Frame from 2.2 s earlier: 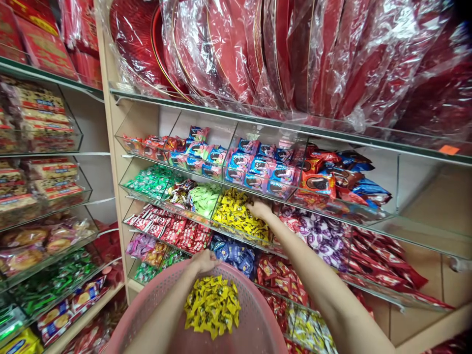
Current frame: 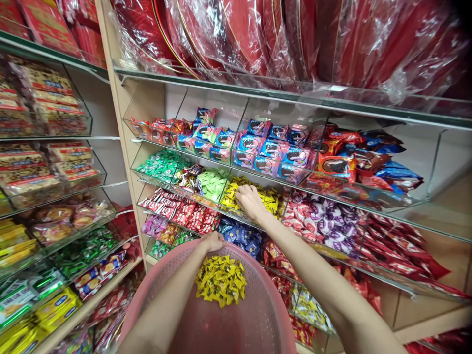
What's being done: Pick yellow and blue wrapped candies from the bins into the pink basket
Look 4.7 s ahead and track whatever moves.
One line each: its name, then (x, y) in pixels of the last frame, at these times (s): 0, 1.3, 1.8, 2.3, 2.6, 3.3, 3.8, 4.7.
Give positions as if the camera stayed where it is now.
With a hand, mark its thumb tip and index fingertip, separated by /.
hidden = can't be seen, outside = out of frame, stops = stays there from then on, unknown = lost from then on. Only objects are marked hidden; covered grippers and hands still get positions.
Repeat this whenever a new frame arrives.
pink plastic basket: (210, 315) (209, 320) (208, 312) (212, 336) (211, 340) (208, 316) (192, 325) (168, 293)
left hand: (228, 244)/(222, 246) (229, 243)/(222, 246) (230, 242)/(222, 245) (230, 243)/(223, 246) (231, 239)/(222, 247) (231, 238)/(221, 246) (213, 244)/(203, 255) (201, 243)/(192, 252)
right hand: (236, 198)/(236, 201) (258, 205)/(257, 203) (262, 191)/(260, 192) (237, 252)/(237, 257) (232, 250)/(232, 253) (242, 242)/(240, 239) (262, 203)/(263, 205) (234, 235)/(231, 231)

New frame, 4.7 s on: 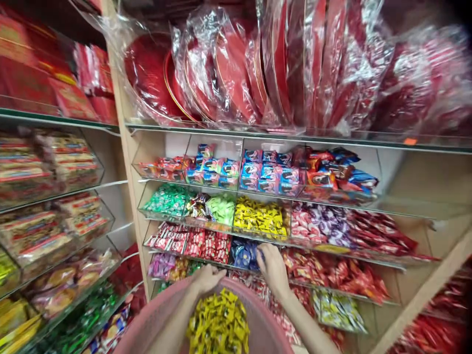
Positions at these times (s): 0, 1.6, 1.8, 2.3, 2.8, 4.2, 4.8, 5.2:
pink plastic basket: (206, 336) outside outside outside outside outside (236, 350) (237, 353)
left hand: (227, 272)/(218, 284) (253, 257)/(252, 276) (248, 254)/(244, 273) (247, 260)/(240, 275) (251, 257)/(242, 270) stops
right hand: (260, 255)/(256, 252) (269, 291)/(269, 296) (250, 298)/(251, 303) (246, 283)/(247, 287) (273, 219)/(276, 227) (244, 288)/(248, 296) (270, 219)/(268, 217) (273, 215)/(272, 214)

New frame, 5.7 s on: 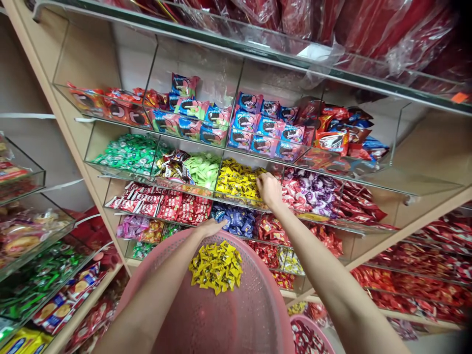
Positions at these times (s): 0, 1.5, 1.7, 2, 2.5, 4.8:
pink plastic basket: (206, 307) (210, 321) (209, 316) (207, 306) (206, 306) hidden
right hand: (258, 179)/(257, 180) (224, 239)/(222, 240) (223, 242)/(221, 242) (251, 203)/(246, 199) (262, 187)/(259, 190) (215, 248)/(211, 246)

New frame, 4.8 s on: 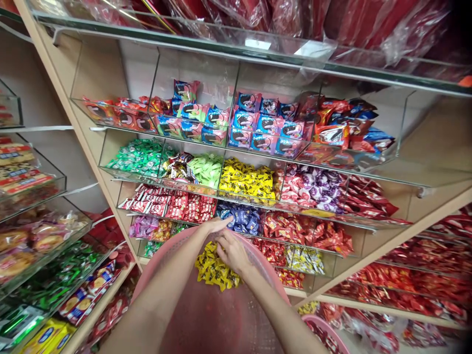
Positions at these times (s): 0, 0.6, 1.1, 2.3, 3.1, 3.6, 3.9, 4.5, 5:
pink plastic basket: hidden (213, 302) (218, 309) (215, 316) (216, 322) (216, 322) (214, 313) stops
yellow wrapped candy: hidden hidden (233, 229) (231, 242) hidden hidden hidden hidden hidden
right hand: (221, 244)/(216, 243) (259, 191)/(258, 190) (236, 222)/(238, 226) (235, 237)/(236, 238) (232, 241)/(234, 243) (200, 266)/(203, 267) (207, 254)/(209, 261) (254, 192)/(252, 193) (258, 190)/(260, 191)

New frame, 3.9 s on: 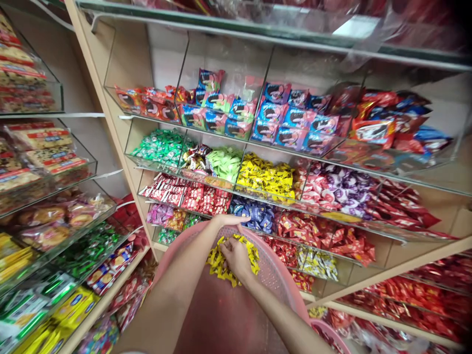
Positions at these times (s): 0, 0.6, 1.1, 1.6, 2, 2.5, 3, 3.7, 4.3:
yellow wrapped candy: hidden hidden (283, 186) (249, 229) (246, 231) (247, 233) (246, 235) (247, 237) hidden
left hand: (251, 218)/(242, 234) (251, 218)/(240, 232) (250, 224)/(242, 232) (246, 236)/(242, 234) (242, 237)/(240, 235) (240, 237)/(239, 235) (239, 238)/(239, 236) (240, 236)/(240, 236) (237, 233)/(243, 235)
right hand: (222, 244)/(223, 251) (273, 187)/(270, 187) (282, 185)/(282, 186) (251, 229)/(253, 232) (250, 231)/(252, 233) (250, 232)/(250, 236) (250, 232)/(250, 235) (250, 232)/(250, 237) (255, 233)/(254, 238)

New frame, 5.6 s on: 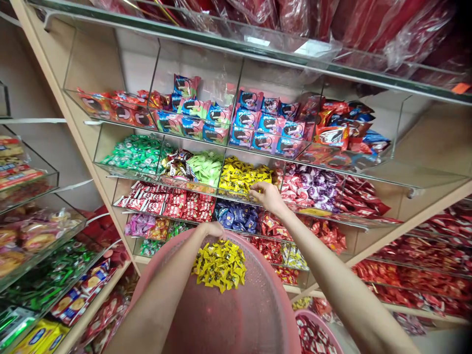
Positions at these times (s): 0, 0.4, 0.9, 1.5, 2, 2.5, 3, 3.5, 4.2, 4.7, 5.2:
pink plastic basket: (214, 309) (213, 308) (214, 313) (213, 313) (215, 318) (216, 320) (215, 320) (213, 316) (212, 311) (211, 309) (214, 319)
yellow wrapped candy: hidden hidden (233, 230) (235, 241) hidden hidden hidden hidden hidden hidden hidden
left hand: (221, 240)/(224, 242) (218, 238)/(223, 241) (229, 233)/(226, 240) (228, 241)/(227, 239) (227, 242)/(226, 241) (231, 241)/(227, 240) (235, 232)/(226, 241) stops
right hand: (250, 190)/(249, 191) (245, 189)/(249, 195) (240, 229)/(241, 233) (238, 239)/(240, 245) (234, 239)/(239, 249) (237, 239)/(240, 244) (217, 271)/(220, 279) (212, 269)/(215, 279) (252, 190)/(252, 190) (253, 190)/(252, 193) (241, 230)/(239, 231)

